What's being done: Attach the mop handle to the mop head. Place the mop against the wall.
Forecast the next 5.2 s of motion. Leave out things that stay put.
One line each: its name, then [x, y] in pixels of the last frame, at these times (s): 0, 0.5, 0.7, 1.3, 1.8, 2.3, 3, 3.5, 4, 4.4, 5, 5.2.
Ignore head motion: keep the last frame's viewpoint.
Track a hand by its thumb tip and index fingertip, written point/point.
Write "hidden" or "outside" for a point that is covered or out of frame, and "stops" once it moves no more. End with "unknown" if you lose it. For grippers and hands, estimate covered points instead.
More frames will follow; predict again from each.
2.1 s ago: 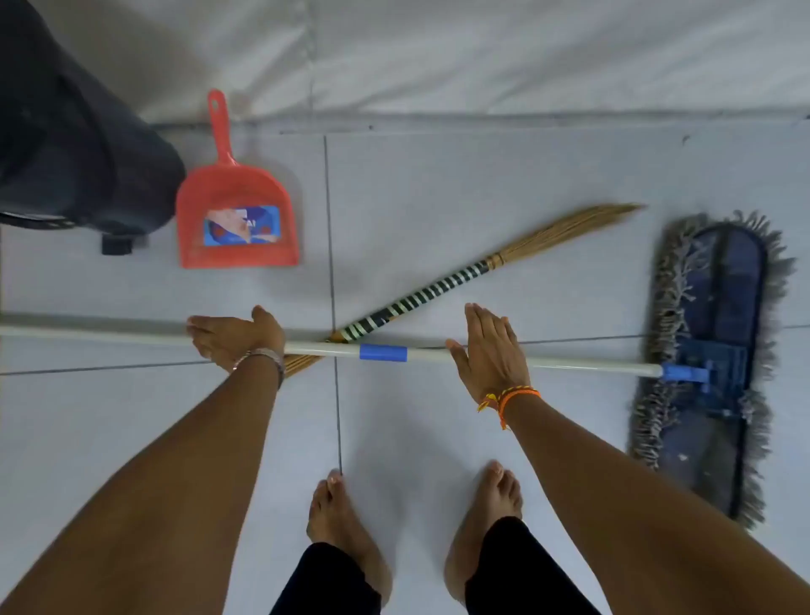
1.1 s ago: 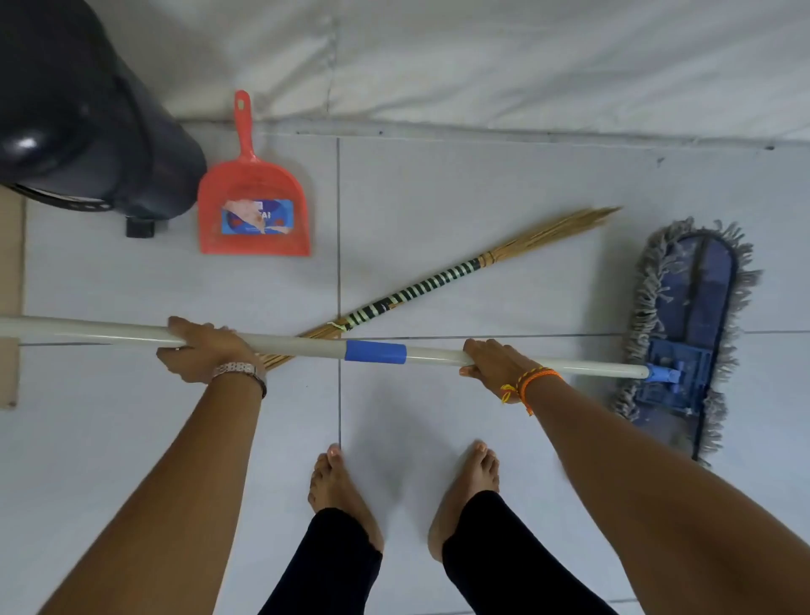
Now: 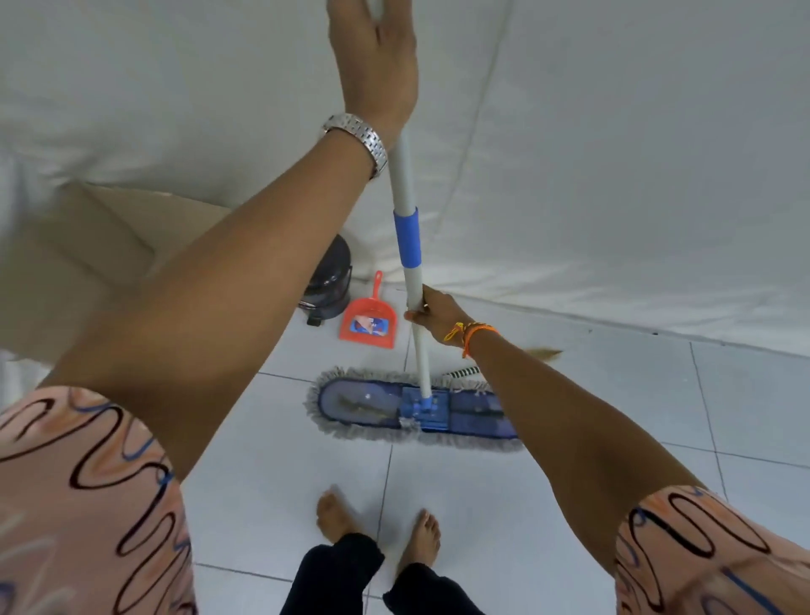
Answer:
blue flat mop with white handle: [414, 281] [174, 261] [98, 243] [24, 192] [45, 157] [113, 182] [145, 186] [159, 185] [159, 196] stops
left hand: [390, 11]/[384, 40] outside outside outside outside outside [52, 36]/[56, 44] [78, 46]/[85, 53] [72, 110]/[69, 118] [106, 217]/[114, 232] [281, 320]/[276, 332] [322, 334]/[318, 341]
right hand: [402, 315]/[405, 304] [202, 294]/[212, 288] [131, 278]/[148, 266] [48, 228]/[57, 224] [54, 179]/[71, 179] [115, 194]/[124, 194] [126, 186]/[140, 186] [136, 173]/[151, 179] [140, 191]/[153, 196] [169, 278]/[182, 284] [316, 403]/[327, 411] [360, 407]/[370, 415]

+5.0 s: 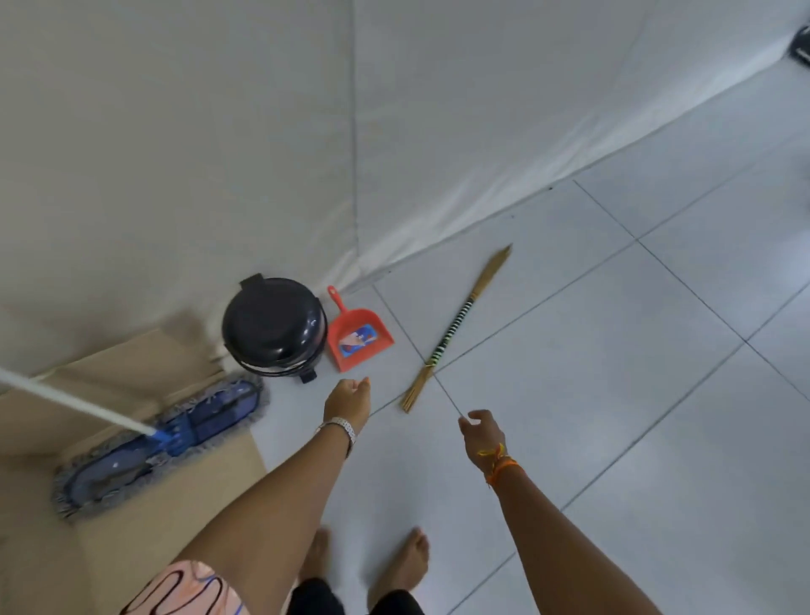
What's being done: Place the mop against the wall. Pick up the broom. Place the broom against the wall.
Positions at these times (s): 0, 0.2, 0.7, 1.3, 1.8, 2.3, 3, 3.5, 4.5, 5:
straw broom with striped handle: [453, 327] [453, 327] [453, 327] [453, 327] [452, 334] [446, 286] [441, 200] [276, 309] outside outside
left hand: [371, 377]/[371, 393] [410, 360]/[406, 371] [440, 311]/[414, 302] [440, 353]/[419, 344] [426, 366]/[420, 361] [414, 273]/[390, 264] [401, 104]/[392, 94] [153, 160]/[167, 172] outside outside
right hand: [468, 416]/[474, 416] [501, 387]/[507, 388] [508, 311]/[505, 287] [466, 328]/[456, 310] [461, 326]/[455, 323] [463, 292]/[458, 286] [440, 229]/[436, 217] [289, 336]/[266, 319] outside outside

